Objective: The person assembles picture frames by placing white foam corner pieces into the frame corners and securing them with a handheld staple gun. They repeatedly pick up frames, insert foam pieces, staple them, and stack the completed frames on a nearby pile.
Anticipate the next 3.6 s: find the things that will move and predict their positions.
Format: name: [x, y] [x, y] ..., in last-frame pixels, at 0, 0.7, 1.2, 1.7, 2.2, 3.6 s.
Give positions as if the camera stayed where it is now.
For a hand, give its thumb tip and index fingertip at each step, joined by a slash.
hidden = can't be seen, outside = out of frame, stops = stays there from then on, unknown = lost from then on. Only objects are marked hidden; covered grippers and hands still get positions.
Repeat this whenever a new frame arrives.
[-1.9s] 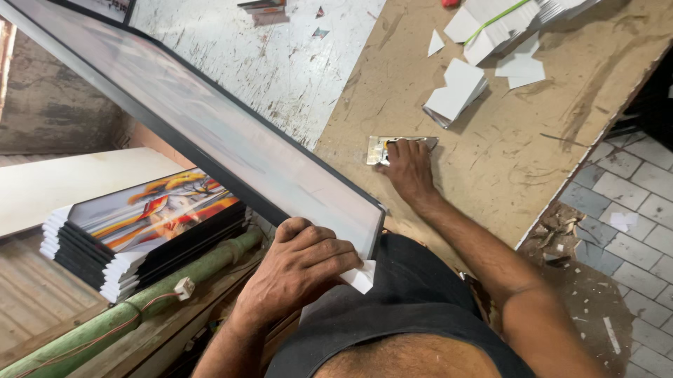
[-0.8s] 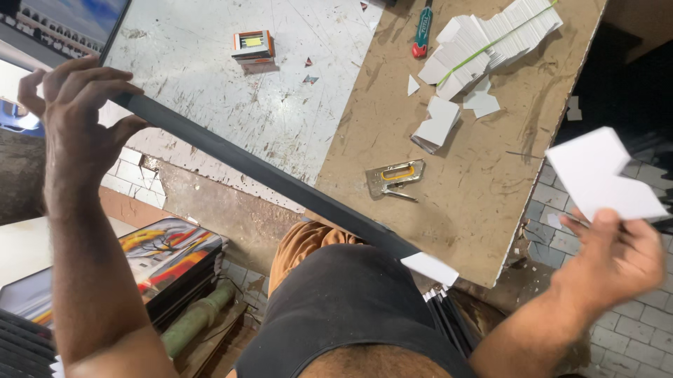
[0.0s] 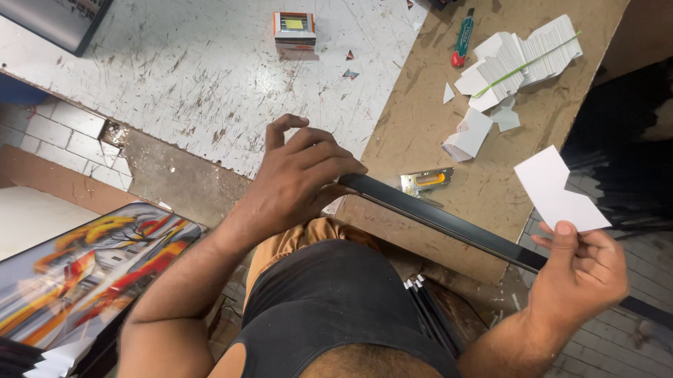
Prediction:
black-framed village painting: [494, 247] [338, 194] [331, 198] [345, 207] [351, 215] [353, 233]
metal staple gun with yellow trim: [426, 182] [426, 182] [426, 182] [426, 182] [420, 174] [384, 200]
white notched corner piece: [474, 263] [444, 254] [415, 246] [445, 259] [476, 273] hidden
white notched corner piece: [557, 193] [358, 197] [357, 195] [357, 237] [314, 257] [310, 276]
left hand: [351, 194]/[356, 171] [347, 200]/[307, 160] [336, 205]/[327, 177] [324, 236]/[339, 212] [296, 252]/[317, 241] [290, 273]/[312, 262]
right hand: [569, 220]/[575, 222] [356, 201]/[367, 195] [353, 206]/[366, 186] [355, 214]/[357, 232] [417, 192]/[416, 167] [376, 199]/[391, 213]

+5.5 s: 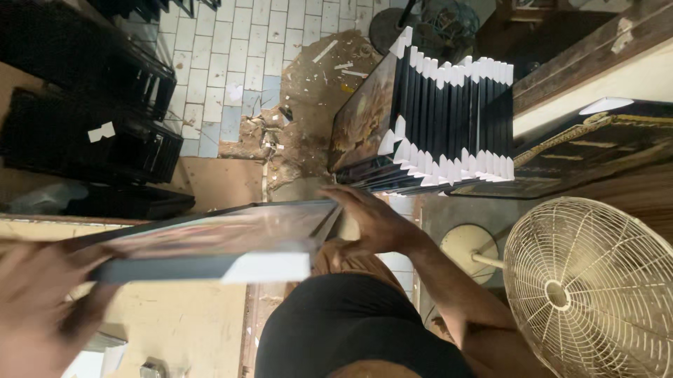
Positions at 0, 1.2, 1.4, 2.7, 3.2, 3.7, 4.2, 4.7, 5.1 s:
black-framed village painting: [226, 239] [373, 118] [377, 124] hidden hidden hidden hidden hidden hidden
black-framed church and moon painting: hidden hidden hidden outside outside outside [118, 263] [172, 295] outside
left hand: [111, 284]/[91, 270] [184, 270]/[165, 255] [160, 293]/[140, 280] outside outside outside outside outside outside
right hand: [335, 252]/[323, 194] [382, 130]/[390, 132] [390, 132]/[399, 132] [142, 244]/[145, 236] outside outside [147, 269]/[182, 254] [214, 280]/[220, 245] outside/[116, 377]

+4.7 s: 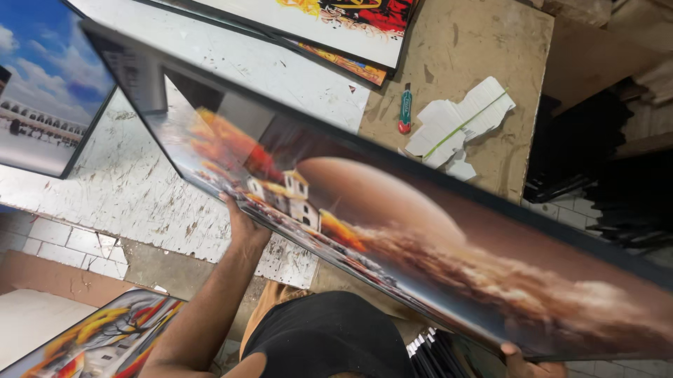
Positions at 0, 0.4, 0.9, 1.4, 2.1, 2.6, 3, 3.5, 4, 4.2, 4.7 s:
black-framed church and moon painting: [347, 215] [254, 230] [242, 232] [237, 238] [219, 212] [229, 205] [214, 211] [219, 221] [217, 232] [224, 247] [236, 265]
white notched corner piece: [434, 194] [434, 194] [434, 194] [434, 194] [467, 184] [533, 298] [533, 312] [531, 307] [522, 326] [506, 332] [524, 354]
left hand: [224, 197]/[251, 187] [217, 216]/[235, 211] [273, 206]/[234, 154] [403, 271]/[382, 237] [517, 324]/[525, 305] [543, 322]/[557, 289] [525, 313]/[545, 296] [528, 317]/[541, 310] [519, 340]/[540, 310] [518, 343]/[531, 320] [512, 359]/[518, 343]
right hand: [507, 335]/[519, 323] [500, 336]/[513, 339] [477, 346]/[481, 341] [455, 228]/[461, 219] [484, 193]/[485, 187] [538, 314]/[547, 303] [508, 307]/[522, 302] [515, 316]/[529, 299] [511, 307]/[495, 318] [471, 294]/[460, 306] [385, 257]/[387, 242]

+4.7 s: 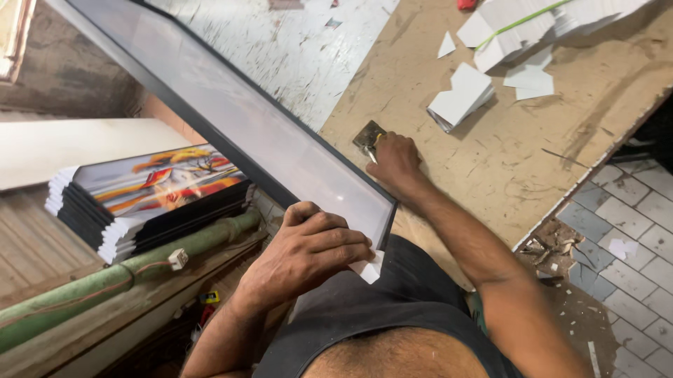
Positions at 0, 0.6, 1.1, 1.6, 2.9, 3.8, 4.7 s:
black-framed church and moon painting: [237, 116] [263, 135] [257, 136] [229, 120] [222, 124] [152, 104] [166, 106]
metal staple gun with yellow trim: [376, 144] [401, 258] [393, 234] [394, 163] stops
white notched corner piece: [369, 268] [363, 275] [368, 277] [358, 275] hidden [21, 111] [73, 109]
white notched corner piece: [460, 94] [460, 94] [460, 94] [460, 94] [421, 160] [243, 126] [225, 112]
left hand: [358, 268]/[372, 255] [354, 273]/[364, 259] [356, 272]/[367, 259] [346, 277]/[358, 258] [245, 139]/[248, 128] [167, 106]/[154, 69] [181, 108]/[154, 92]
right hand: [371, 164]/[381, 150] [416, 271]/[412, 252] [391, 239]/[407, 228] [399, 150]/[423, 129] [345, 185]/[359, 189] [166, 105]/[158, 93] [161, 100]/[146, 86]

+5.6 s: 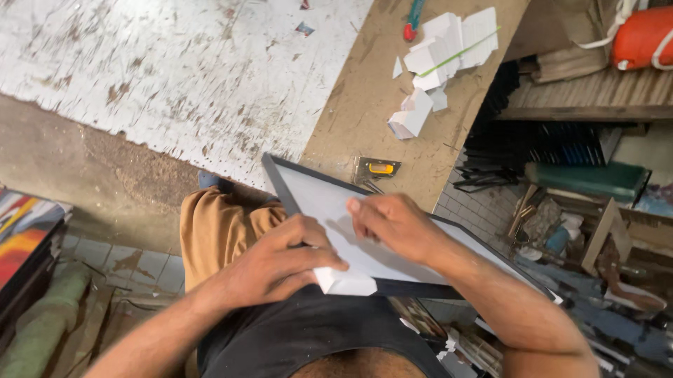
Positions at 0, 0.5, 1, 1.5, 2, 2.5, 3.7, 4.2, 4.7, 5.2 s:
black-framed church and moon painting: [389, 242] [410, 253] [425, 262] [403, 248] [392, 241] [430, 264] outside [361, 157] [450, 170] [522, 166]
metal staple gun with yellow trim: [375, 170] [369, 153] [356, 157] [355, 239] [367, 278] [381, 149] hidden [358, 127] stops
white notched corner piece: [557, 298] [597, 319] [620, 332] hidden hidden hidden hidden hidden hidden hidden
white notched corner piece: [343, 282] [342, 291] [342, 298] [341, 306] [344, 309] [358, 305] hidden hidden hidden hidden
white notched corner piece: [413, 112] [413, 112] [413, 112] [413, 112] [413, 112] [413, 112] [413, 112] [413, 112] [413, 112] [431, 106]
right hand: [355, 208]/[367, 237] [371, 167]/[379, 153] [366, 165]/[367, 155] [368, 246]/[377, 260] [377, 285]/[377, 288] [381, 167]/[391, 147] outside [356, 223]/[349, 219] [424, 151]/[433, 144] [434, 120]/[432, 118]

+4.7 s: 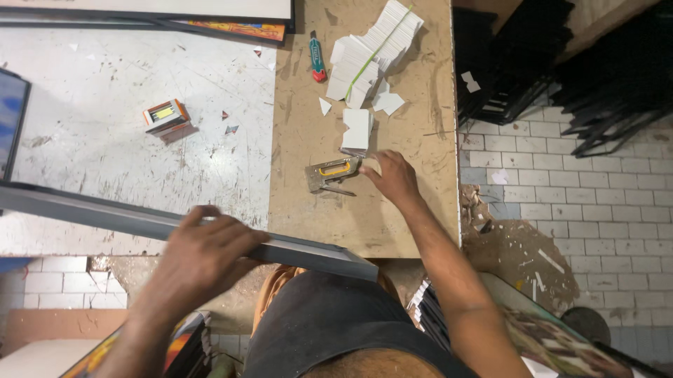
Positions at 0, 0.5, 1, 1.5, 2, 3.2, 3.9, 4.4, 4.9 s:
black-framed church and moon painting: [168, 224] [188, 196] [212, 205] [255, 223] [260, 229] [203, 241] [217, 239] [196, 243] [174, 248]
metal staple gun with yellow trim: [332, 173] [332, 173] [332, 173] [332, 173] [332, 173] [338, 216] [373, 263] [333, 197] [333, 199]
white notched corner piece: [356, 128] [361, 122] [417, 205] [384, 234] [393, 242] [366, 302] [363, 303] [364, 304] [354, 296]
left hand: [266, 255]/[263, 241] [357, 268]/[367, 242] [373, 250]/[376, 221] [384, 239]/[385, 209] [381, 247]/[385, 237] [357, 312]/[360, 292] [356, 308]/[355, 290] [355, 315]/[355, 293] [350, 310]/[348, 280]
right hand: [361, 170]/[374, 156] [365, 133]/[363, 132] [424, 228]/[425, 224] [387, 243]/[401, 232] [389, 255]/[402, 234] [339, 222]/[338, 222] [387, 278]/[377, 266] [327, 218]/[327, 198] [359, 156]/[354, 155]

